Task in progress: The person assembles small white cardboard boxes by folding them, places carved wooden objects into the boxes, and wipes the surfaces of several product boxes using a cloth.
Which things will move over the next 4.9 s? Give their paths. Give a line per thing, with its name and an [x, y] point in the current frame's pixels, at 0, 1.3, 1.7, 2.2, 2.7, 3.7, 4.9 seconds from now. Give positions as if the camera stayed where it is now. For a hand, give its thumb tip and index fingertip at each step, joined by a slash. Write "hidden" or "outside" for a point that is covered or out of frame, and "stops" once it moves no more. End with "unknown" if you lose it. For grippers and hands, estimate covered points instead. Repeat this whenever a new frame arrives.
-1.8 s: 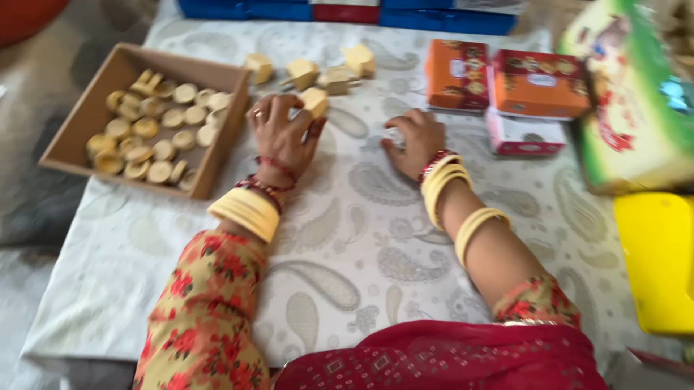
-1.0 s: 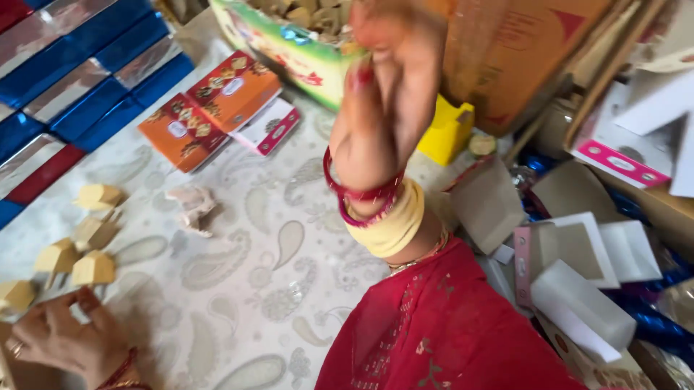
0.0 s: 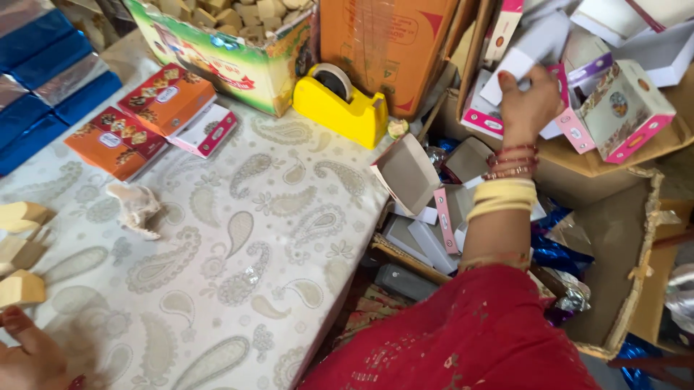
white cardboard box tray with grey underside: [528, 56] [142, 288] [157, 276] [158, 285] [147, 278] [153, 284] [151, 279]
small crumpled white cloth: [137, 207] [137, 207] [132, 215] [129, 268] [167, 285] [166, 259] [153, 290]
left hand: [16, 332]/[16, 327] [150, 299]/[104, 278] [121, 299]/[96, 284] [208, 297]/[111, 274] [193, 314]/[103, 267] [188, 315]/[103, 270] [188, 317]/[111, 269]
right hand: [499, 76]/[516, 72] [207, 213]/[183, 201] [162, 224]/[134, 231] [144, 257]/[124, 266] [180, 279]/[171, 283] [165, 256]/[160, 258] [167, 284]/[153, 296]

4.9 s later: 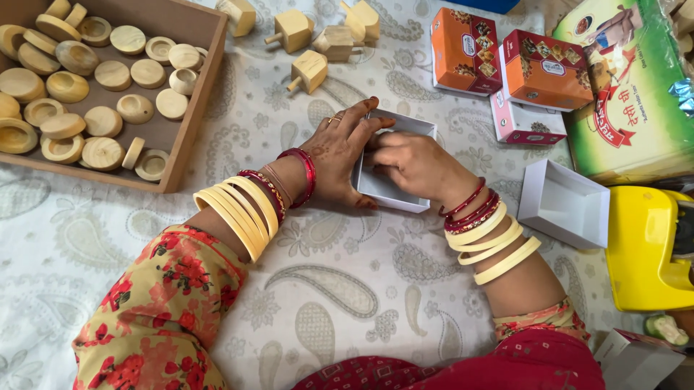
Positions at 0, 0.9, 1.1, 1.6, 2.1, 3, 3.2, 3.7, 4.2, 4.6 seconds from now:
white cardboard box tray with grey underside: [396, 160] [391, 164] [394, 161] [393, 175] [395, 166] [395, 161] [399, 160] [391, 125] [402, 123] [382, 133]
small crumpled white cloth: [377, 163] [391, 174] [395, 177] [378, 153] [369, 184] [403, 155] [451, 116] [464, 93] [373, 144] [394, 96]
left hand: [368, 207]/[388, 119] [370, 209]/[388, 110] [368, 209]/[389, 110] [369, 212]/[383, 110] [367, 212]/[385, 113] [369, 207]/[389, 131] [378, 218]/[405, 168] [366, 131]/[370, 123] [350, 150]/[352, 89] [382, 185]/[358, 97]
right hand: [384, 169]/[369, 164] [417, 155]/[408, 145] [402, 181]/[402, 177] [380, 145]/[381, 124] [374, 195]/[366, 187] [423, 145]/[407, 152] [468, 110]/[457, 118] [477, 101]/[473, 97] [375, 144]/[363, 132] [391, 128]/[386, 107]

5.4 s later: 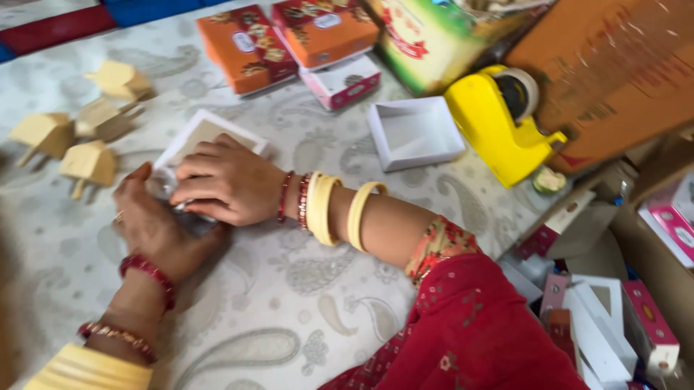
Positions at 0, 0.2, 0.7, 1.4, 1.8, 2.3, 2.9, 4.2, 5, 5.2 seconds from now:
white cardboard box tray with grey underside: [208, 160] [203, 162] [178, 164] [178, 141] [177, 138] [153, 158] [195, 176] [197, 173] [179, 188] [189, 168]
small crumpled white cloth: [166, 184] [168, 168] [205, 106] [185, 138] [189, 174] [205, 162] [168, 162] [218, 137] [163, 166] [214, 124]
left hand: [221, 225]/[145, 167] [222, 227]/[140, 171] [195, 221]/[130, 184] [153, 203]/[87, 160] [209, 203]/[153, 165] [205, 195]/[130, 165] [222, 216]/[149, 164] [223, 220]/[159, 166] [180, 209]/[155, 168] [168, 205]/[142, 170]
right hand: [191, 210]/[179, 201] [190, 198]/[180, 187] [201, 133]/[200, 120] [192, 157]/[190, 145] [194, 159]/[179, 155] [207, 159]/[195, 153] [193, 172]/[173, 160] [223, 132]/[208, 126] [176, 182]/[160, 164] [223, 130]/[207, 113]

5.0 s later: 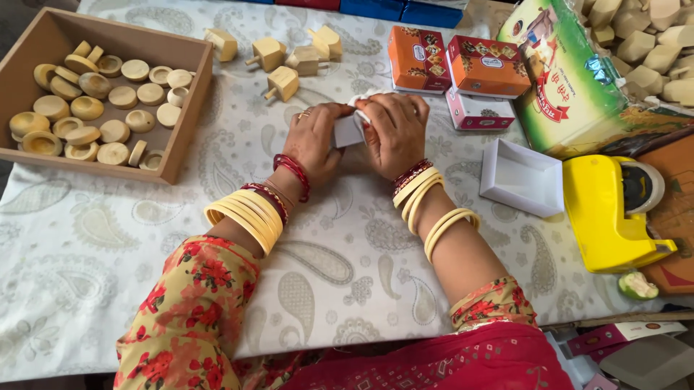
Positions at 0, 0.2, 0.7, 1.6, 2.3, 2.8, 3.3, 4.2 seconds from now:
white cardboard box tray with grey underside: [356, 128] [366, 118] [370, 118] [353, 108] [352, 108] [363, 105] [364, 106] [363, 115]
small crumpled white cloth: [363, 103] [404, 94] [333, 101] [398, 104] [402, 91] [397, 102] [399, 107] [403, 109]
left hand: [339, 146]/[346, 107] [333, 140]/[336, 104] [330, 132]/[326, 105] [334, 124]/[317, 106] [348, 132]/[314, 85] [361, 149]/[347, 103] [365, 153]/[344, 106] [343, 128]/[333, 97]
right hand: [365, 119]/[361, 101] [409, 101]/[405, 84] [333, 136]/[324, 114] [387, 106]/[388, 92] [405, 101]/[401, 80] [385, 101]/[403, 60] [390, 114]/[386, 93] [399, 112]/[397, 91]

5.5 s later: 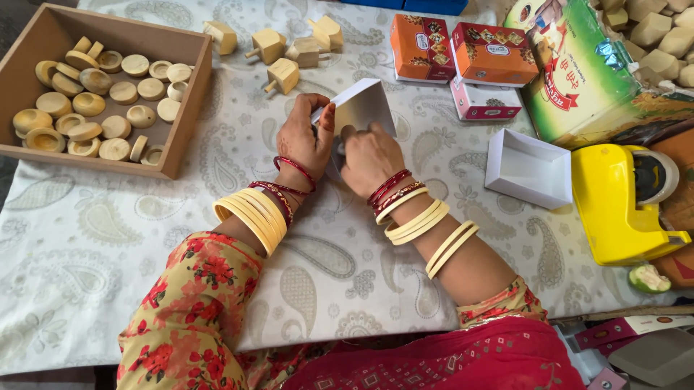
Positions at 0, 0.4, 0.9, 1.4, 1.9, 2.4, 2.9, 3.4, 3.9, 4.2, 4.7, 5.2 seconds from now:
white cardboard box tray with grey underside: [358, 117] [351, 120] [344, 107] [399, 108] [381, 121] [366, 130] [370, 131] [365, 131] [366, 132] [365, 135] [371, 144] [374, 143]
small crumpled white cloth: [340, 149] [393, 93] [407, 109] [448, 100] [436, 109] [414, 122] [413, 124] stops
pale wooden spinning top: [283, 74] [283, 74] [283, 74] [283, 74] [306, 73] [363, 126] [372, 125] [354, 120] [365, 126] stops
pale wooden spinning top: [269, 44] [269, 44] [269, 44] [269, 44] [269, 44] [269, 44] [269, 44] [269, 44] [269, 44] [262, 48] [384, 139] [391, 137]
left hand: [331, 108]/[324, 104] [327, 101]/[321, 96] [265, 91]/[269, 76] [279, 104]/[261, 79] [277, 84]/[272, 85] [357, 134]/[342, 139] [380, 164]/[374, 131] [366, 161]/[352, 124] [276, 70]/[259, 30] [274, 66]/[266, 34] [370, 144]/[386, 126] [375, 136]/[393, 121]
right hand: [351, 160]/[350, 148] [377, 103]/[391, 74] [375, 121]/[389, 82] [426, 95]/[433, 105] [415, 102]/[419, 110] [395, 117]/[406, 125] [394, 119]/[404, 125] [394, 119]/[405, 126] [395, 119]/[406, 129] [397, 119]/[406, 128] stops

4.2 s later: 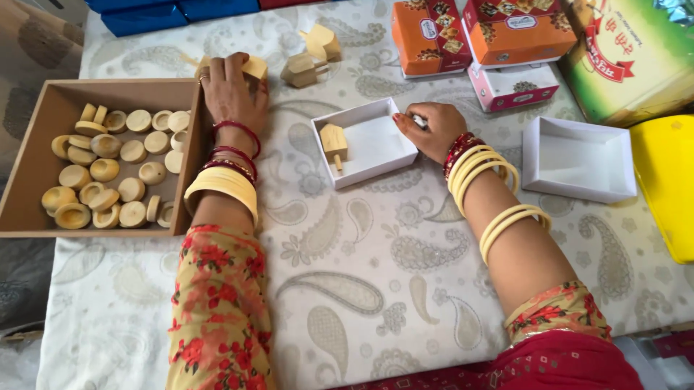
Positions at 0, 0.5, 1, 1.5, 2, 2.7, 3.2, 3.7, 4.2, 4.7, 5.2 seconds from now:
pale wooden spinning top: [252, 68] [386, 143] [391, 140] stops
darker wooden spinning top: [299, 70] [299, 70] [299, 70] [299, 70] [299, 70] [303, 71] [312, 71] [314, 74] [355, 108] [346, 114] [331, 116]
left hand: [261, 88]/[245, 58] [368, 154]/[379, 133] [371, 145]/[387, 125] [351, 111]/[362, 94] [300, 100]/[289, 53] [301, 82]/[290, 62] [320, 102]/[305, 67] [320, 82]/[296, 64] [357, 124]/[346, 88] [349, 127]/[332, 88] [330, 137]/[328, 101]

